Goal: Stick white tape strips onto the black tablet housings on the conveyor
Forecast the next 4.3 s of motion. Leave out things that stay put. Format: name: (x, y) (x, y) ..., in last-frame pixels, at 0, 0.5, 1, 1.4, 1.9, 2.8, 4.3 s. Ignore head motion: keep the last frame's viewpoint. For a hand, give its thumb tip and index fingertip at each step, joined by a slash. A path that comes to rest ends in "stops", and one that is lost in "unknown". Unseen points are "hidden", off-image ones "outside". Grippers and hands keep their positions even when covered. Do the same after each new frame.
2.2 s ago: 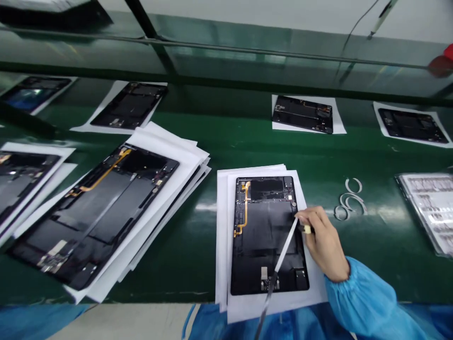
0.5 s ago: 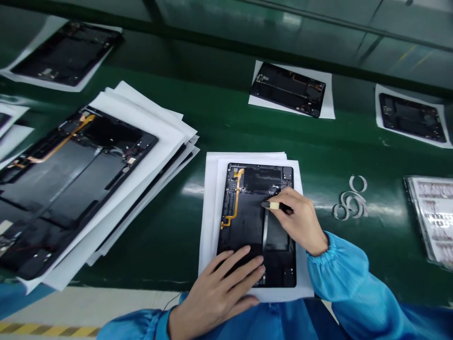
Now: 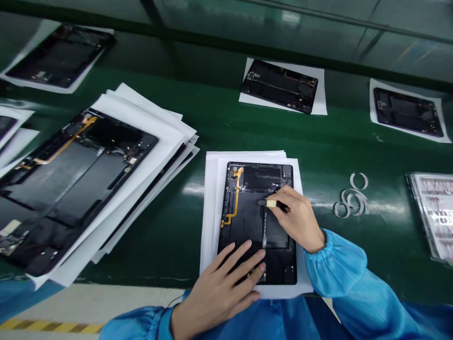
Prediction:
black tweezers with cream band: (273, 203) (272, 204) (271, 205) (270, 205) (269, 204) (307, 229) (312, 222)
black tablet housing on white sheet: (280, 86) (280, 86) (280, 86) (280, 86) (280, 86) (280, 86) (231, 75)
left hand: (261, 293)/(264, 267) (262, 293)/(264, 266) (262, 293)/(264, 266) (262, 291)/(263, 266) (260, 300)/(266, 252) (259, 197)/(253, 190) (196, 65)/(193, 69)
right hand: (271, 201)/(263, 204) (272, 202)/(264, 203) (274, 203)/(263, 203) (275, 203)/(262, 203) (276, 205)/(265, 188) (293, 226)/(304, 238) (293, 219)/(288, 206)

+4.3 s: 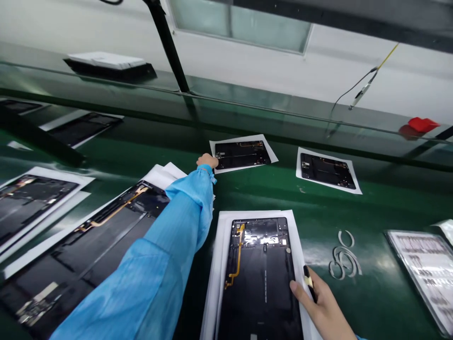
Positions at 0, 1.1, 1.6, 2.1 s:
black tweezers with cream band: (309, 282) (284, 156) (322, 262) (378, 285)
black tablet housing on white sheet: (260, 276) (244, 165) stops
black tablet housing on white sheet: (241, 154) (254, 312) stops
black tablet housing on white sheet: (327, 171) (316, 169) (309, 181) (309, 181)
left hand: (219, 149)/(215, 149) (187, 259)/(185, 234) unknown
right hand: (292, 279)/(287, 265) (276, 154)/(276, 157) (311, 252)/(296, 259) (353, 266)/(337, 255)

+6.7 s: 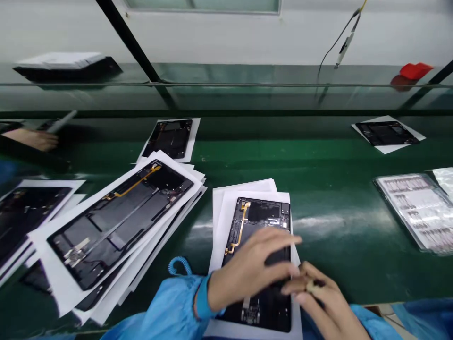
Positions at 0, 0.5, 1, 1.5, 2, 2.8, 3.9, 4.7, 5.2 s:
black tweezers with cream band: (311, 288) (316, 240) (318, 240) (317, 239) (318, 238) (313, 231) (307, 226) (298, 207) (270, 226)
black tablet housing on white sheet: (256, 263) (256, 263) (256, 263) (256, 263) (256, 263) (256, 263) (251, 252) (251, 248) (251, 248)
left hand: (294, 269)/(302, 244) (280, 223)/(280, 226) (276, 225)/(277, 229) (276, 225)/(277, 229) (276, 225)/(277, 229) (276, 226)/(277, 229) (223, 243)/(211, 223) (244, 230)/(246, 215) (254, 223)/(255, 218)
right hand: (296, 291)/(285, 292) (296, 235)/(296, 238) (295, 236)/(296, 238) (294, 235)/(295, 237) (295, 235)/(296, 236) (291, 230)/(292, 233) (291, 226)/(288, 231) (282, 209)/(282, 211) (266, 227)/(259, 222)

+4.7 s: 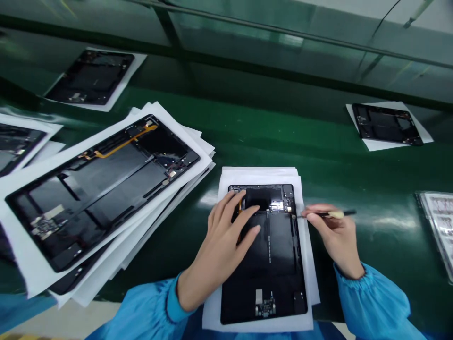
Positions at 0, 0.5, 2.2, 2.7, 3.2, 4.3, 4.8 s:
black tweezers with cream band: (331, 214) (290, 228) outside (332, 229) (390, 252) (278, 226) (273, 225)
white tape backing strip: hidden hidden (267, 303) (302, 229) (352, 230) stops
left hand: (256, 225)/(261, 207) (268, 218)/(271, 212) outside unknown
right hand: (310, 211)/(307, 213) (285, 228)/(276, 220) outside/(261, 337) (331, 226)/(319, 216) (377, 246)/(379, 224) (276, 226)/(270, 229) (276, 225)/(268, 228)

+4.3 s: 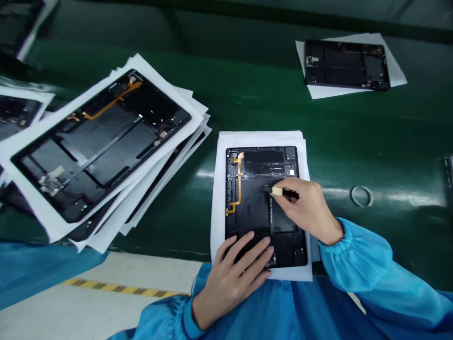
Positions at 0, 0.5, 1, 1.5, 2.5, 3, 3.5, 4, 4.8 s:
black tweezers with cream band: (279, 192) (274, 192) (277, 195) (277, 193) (276, 194) (276, 192) (276, 193) (284, 193) (335, 63)
left hand: (270, 268)/(273, 251) (270, 268)/(272, 250) (270, 268)/(272, 251) (271, 268)/(272, 251) (271, 269)/(273, 251) (271, 268)/(272, 250) (271, 270)/(272, 251) (280, 231)/(280, 199) (275, 219)/(284, 190)
right hand: (278, 192)/(271, 194) (278, 191)/(269, 195) (282, 194)/(270, 194) (281, 193)/(270, 192) (280, 193)/(271, 194) (279, 191)/(270, 193) (280, 193)/(271, 191) (280, 186)/(278, 180) (325, 63)/(330, 65)

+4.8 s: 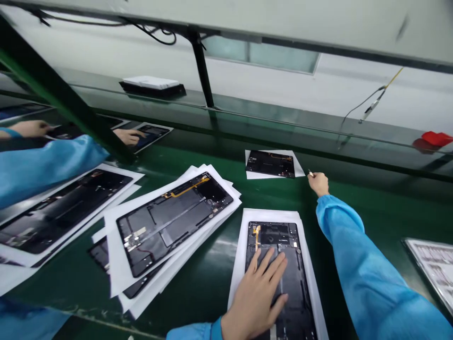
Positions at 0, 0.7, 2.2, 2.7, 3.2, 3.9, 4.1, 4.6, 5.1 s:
black tweezers with cream band: (311, 174) hidden hidden hidden (425, 253) (327, 263) (329, 258) (328, 269) (330, 276)
black tablet housing on white sheet: (277, 281) (277, 281) (274, 165) (268, 165) stops
black tablet housing on white sheet: (270, 163) (264, 161) hidden hidden (343, 313) (270, 286) stops
left hand: (284, 295)/(290, 261) (288, 291)/(289, 260) (262, 151)/(259, 151) (296, 155)/(292, 152) (304, 311)/(302, 272) (257, 271)/(261, 245) (290, 257)/(294, 241) (289, 251)/(290, 256) (286, 253)/(290, 257)
right hand: (306, 173)/(309, 173) (289, 169)/(294, 168) unknown

